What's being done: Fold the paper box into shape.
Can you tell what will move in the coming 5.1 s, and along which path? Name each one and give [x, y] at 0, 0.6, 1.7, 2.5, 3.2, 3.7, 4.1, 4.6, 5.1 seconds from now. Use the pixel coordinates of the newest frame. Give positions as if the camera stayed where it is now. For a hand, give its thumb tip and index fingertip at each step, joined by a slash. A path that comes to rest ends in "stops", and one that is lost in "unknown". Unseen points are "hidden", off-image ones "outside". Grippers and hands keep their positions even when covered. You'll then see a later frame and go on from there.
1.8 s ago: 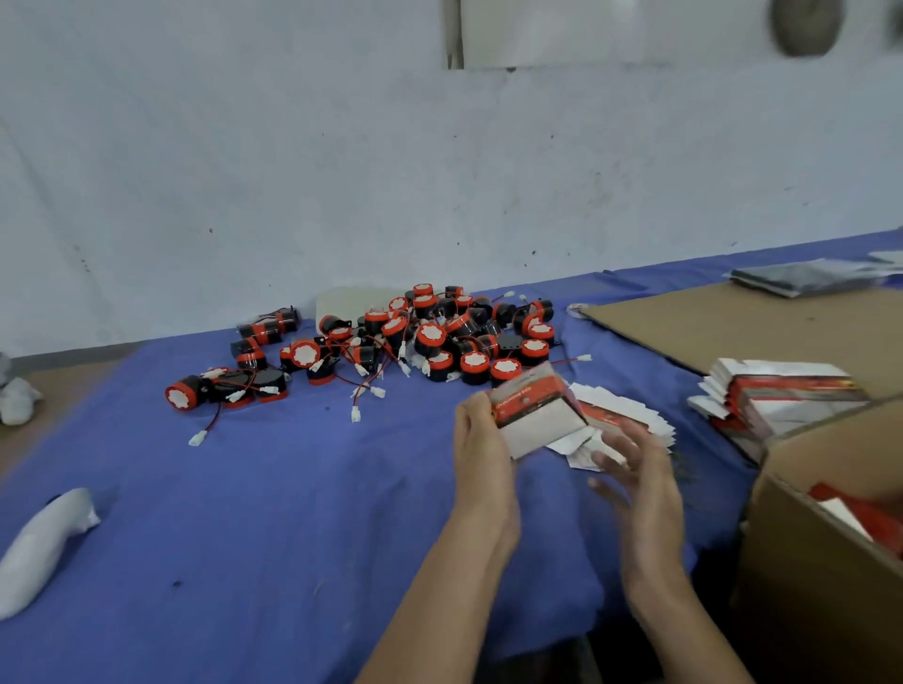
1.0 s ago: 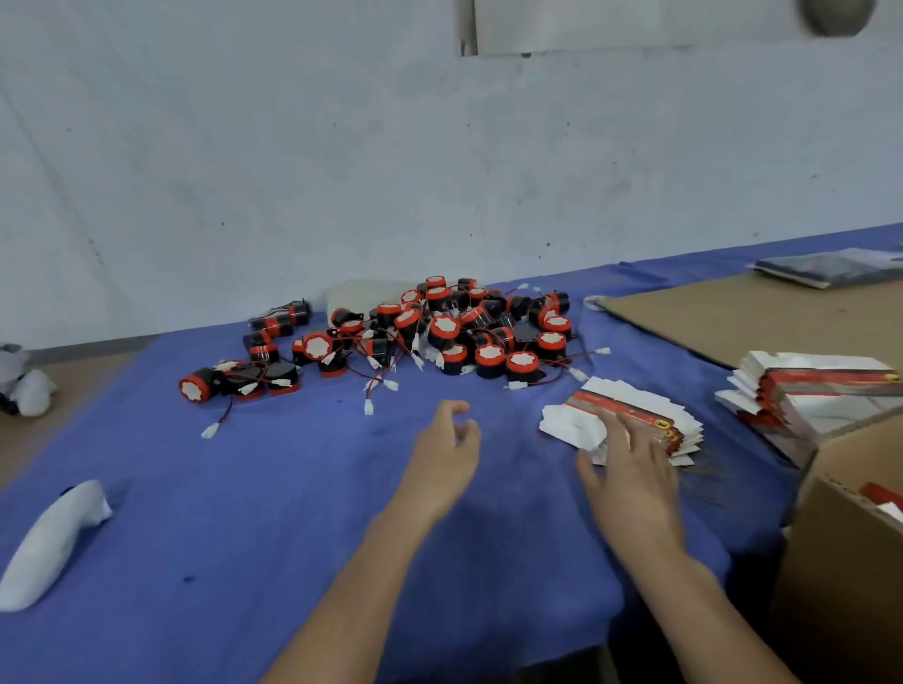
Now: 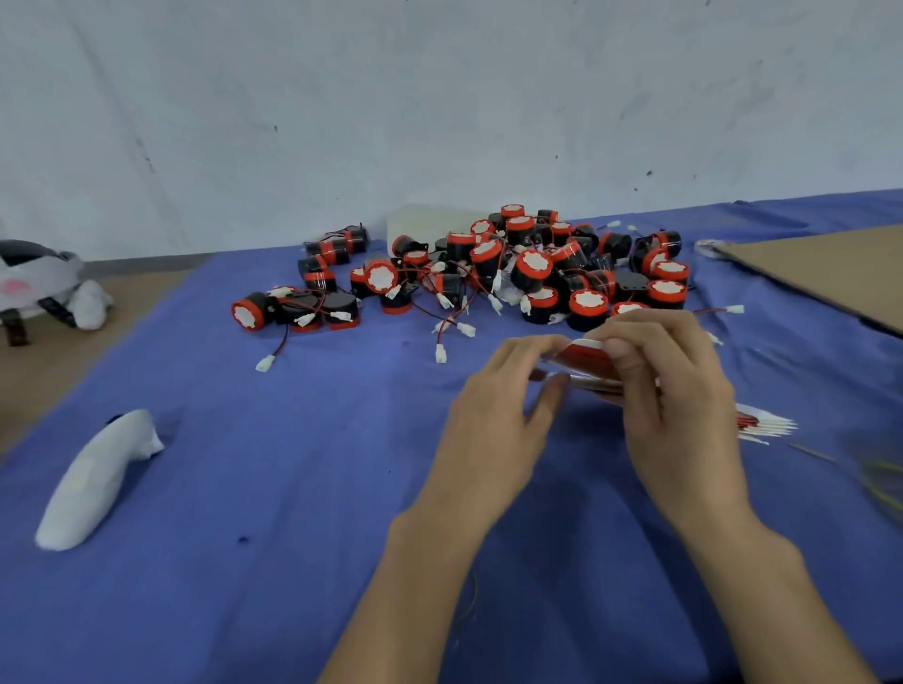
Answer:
red and white paper box: [590, 358] [604, 423] [536, 373] [635, 356] [546, 363] [544, 387] [565, 396] [557, 390] [549, 375]
fanned stack of flat paper boxes: [736, 420] [633, 451] [703, 415] stops
left hand: [569, 376]/[573, 343] [550, 432]/[585, 419] [561, 352]/[575, 339] [558, 402]/[550, 304] [562, 341]/[544, 304] [544, 345]/[541, 311] [502, 315]/[552, 313] [569, 390]/[561, 332] [508, 342]/[560, 349]
right hand: [621, 340]/[595, 334] [667, 413]/[622, 377] [562, 356]/[589, 298] [632, 355]/[591, 347] [613, 315]/[573, 267] [568, 349]/[530, 354] [576, 376]/[547, 335] [566, 372]/[558, 309] [584, 361]/[562, 296]

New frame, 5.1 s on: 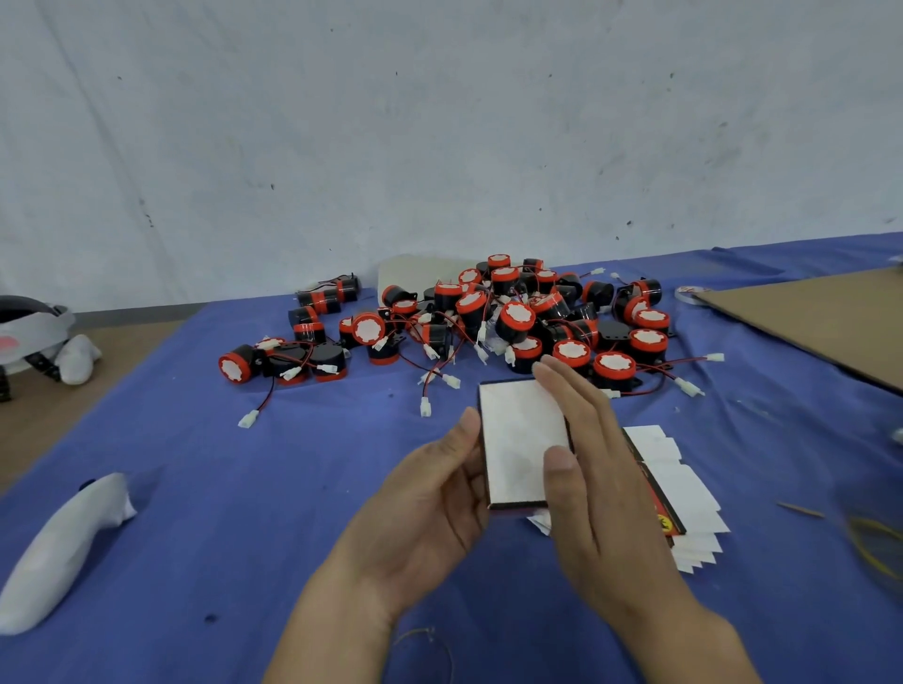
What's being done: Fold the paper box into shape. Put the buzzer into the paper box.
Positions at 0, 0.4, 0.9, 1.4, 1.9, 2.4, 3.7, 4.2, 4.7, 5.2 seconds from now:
red and white paper box: [522, 443] [424, 435] [445, 435] [480, 434] [497, 424] hidden [508, 439] stops
fanned stack of flat paper boxes: [667, 499] [643, 491] [718, 498] stops
red and black buzzer: [240, 365] [240, 365] [240, 365] [240, 365] [251, 354] [286, 346] [576, 388] [521, 430] [550, 361] [493, 352]
left hand: [481, 409]/[534, 414] [431, 492]/[467, 471] [427, 435]/[446, 402] [462, 427]/[488, 395] [308, 351]/[269, 337] [343, 336]/[310, 340] [560, 419]/[606, 298] [518, 386]/[532, 374] [498, 358]/[517, 354] [458, 336]/[465, 332]
right hand: [554, 432]/[533, 363] [497, 494]/[495, 437] [598, 476]/[571, 445] [498, 436]/[531, 376] [504, 443]/[517, 390] unknown

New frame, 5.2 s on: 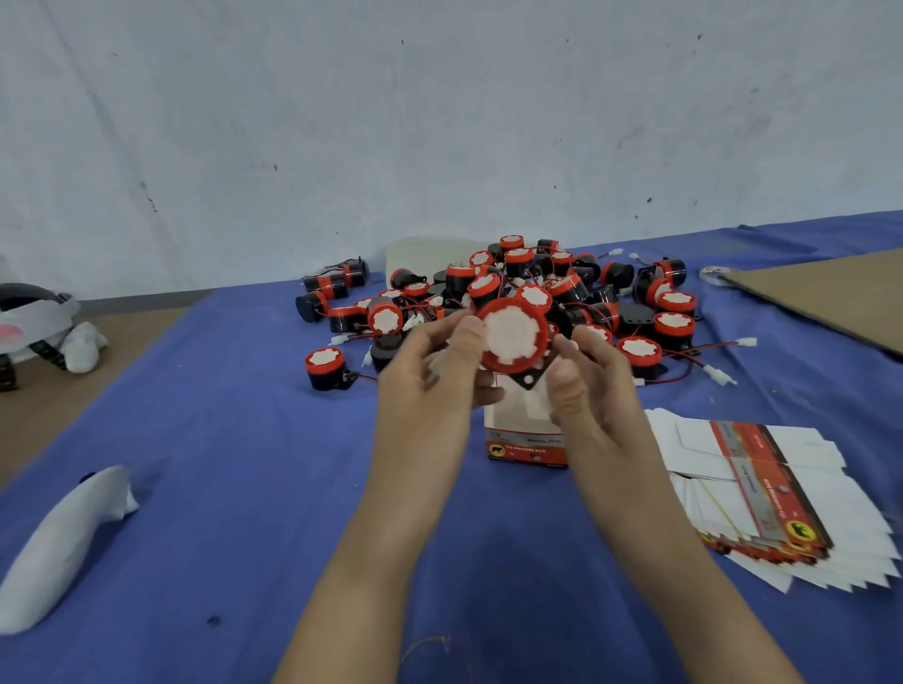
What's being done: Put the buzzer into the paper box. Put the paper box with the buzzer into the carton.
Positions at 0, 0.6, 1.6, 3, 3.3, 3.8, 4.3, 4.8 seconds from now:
red and white paper box: [525, 430] [525, 430] [495, 436] [505, 443] [506, 442] [499, 449] [503, 463] [507, 471]
red and black buzzer: [514, 338] [484, 391] [486, 428] [499, 449] [499, 449] [499, 449] [499, 449] hidden
left hand: [473, 321]/[480, 316] [457, 353]/[454, 375] [473, 393]/[468, 415] [456, 418]/[457, 413] [455, 429]/[451, 463] [443, 405]/[457, 401] [478, 427]/[477, 409] [456, 449]/[498, 441]
right hand: [561, 371]/[575, 317] [513, 459]/[571, 375] [474, 481]/[504, 428] [496, 486]/[522, 423] [496, 486]/[522, 422] [541, 465]/[524, 400] [548, 439]/[534, 445] [551, 441]/[543, 437]

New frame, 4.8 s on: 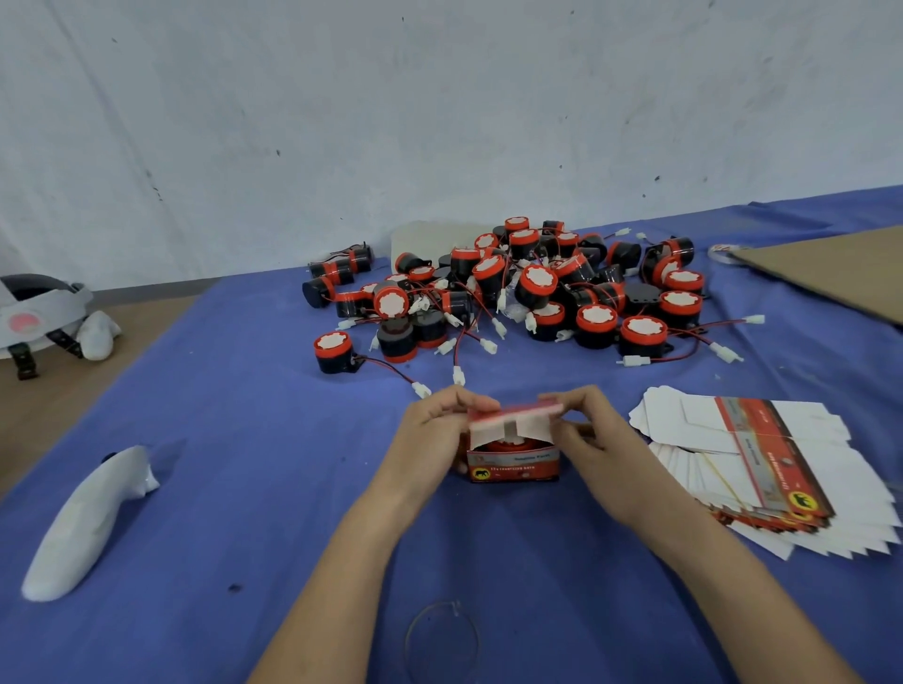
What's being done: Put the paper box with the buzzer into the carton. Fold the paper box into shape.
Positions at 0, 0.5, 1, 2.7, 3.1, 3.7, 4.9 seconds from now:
red and white paper box: [512, 444] [515, 442] [516, 448] [658, 407] outside hidden hidden
left hand: [462, 426]/[503, 417] [512, 454]/[516, 410] [509, 433]/[519, 414] [611, 336]/[638, 356] [845, 250]/[871, 292] [890, 249]/outside [576, 465]/[575, 448]
right hand: [556, 417]/[548, 414] [534, 439]/[522, 418] [536, 430]/[520, 424] [705, 353]/[669, 353] outside outside [828, 484]/[899, 458]

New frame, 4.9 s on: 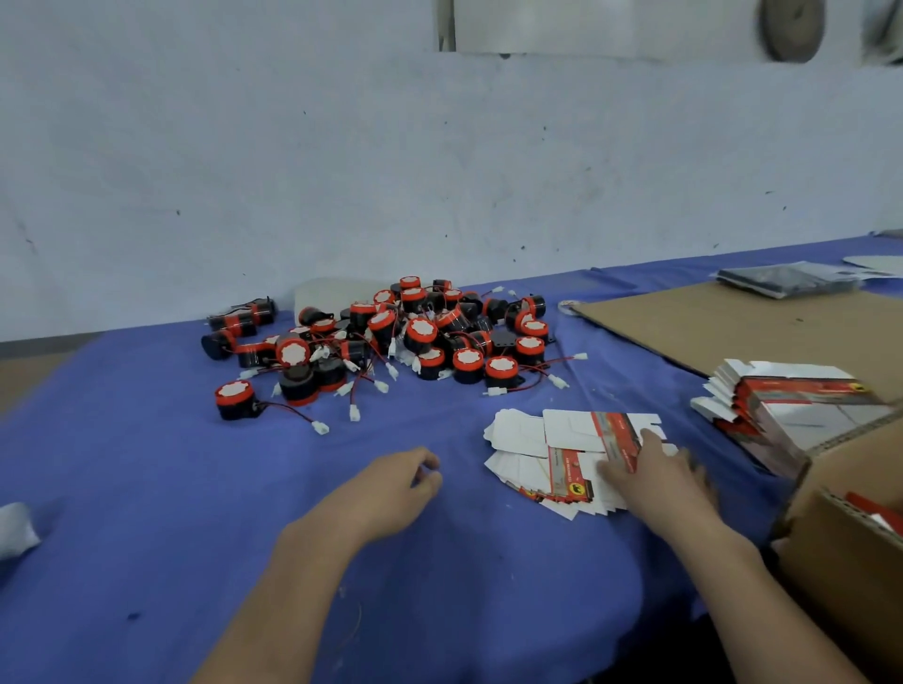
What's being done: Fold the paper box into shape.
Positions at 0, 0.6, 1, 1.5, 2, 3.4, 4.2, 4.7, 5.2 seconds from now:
red and white paper box: [604, 434] [491, 418] [443, 470] [440, 411] [443, 394] [440, 403] [445, 404] [420, 397] [416, 423]
left hand: [438, 469]/[441, 459] [468, 398]/[464, 355] [460, 396]/[482, 388] [463, 391]/[459, 355] [454, 379]/[445, 341] [432, 378]/[409, 343] [413, 381]/[447, 395] [436, 388]/[423, 348] [414, 403]/[424, 382]
right hand: [602, 463]/[644, 442] [519, 390]/[511, 338] [464, 411]/[480, 365] [458, 375]/[454, 356] [460, 370]/[457, 351] [459, 361]/[435, 350] unknown

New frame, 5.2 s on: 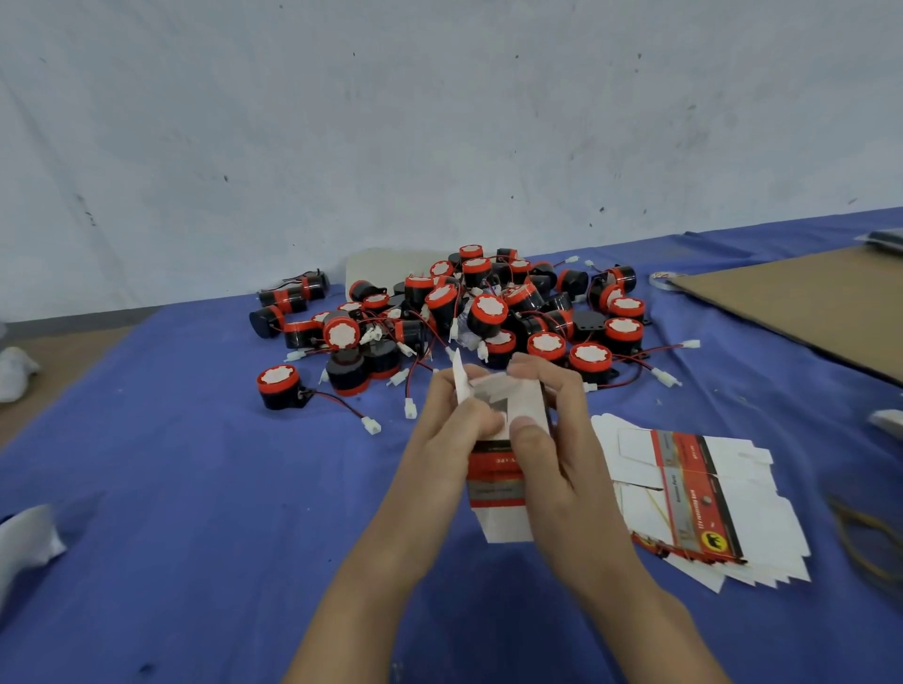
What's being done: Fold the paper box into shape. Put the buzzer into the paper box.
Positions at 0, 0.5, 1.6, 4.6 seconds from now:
red and white paper box: [501, 451] [523, 452] [501, 425] [503, 450]
red and black buzzer: [281, 386] [281, 386] [281, 386] [612, 384]
left hand: [499, 422]/[509, 390] [495, 382]/[535, 369] [461, 383]/[513, 386] [469, 368]/[471, 377]
right hand: [518, 417]/[500, 372] [542, 428]/[513, 398] [520, 414]/[503, 352] outside/[892, 290]

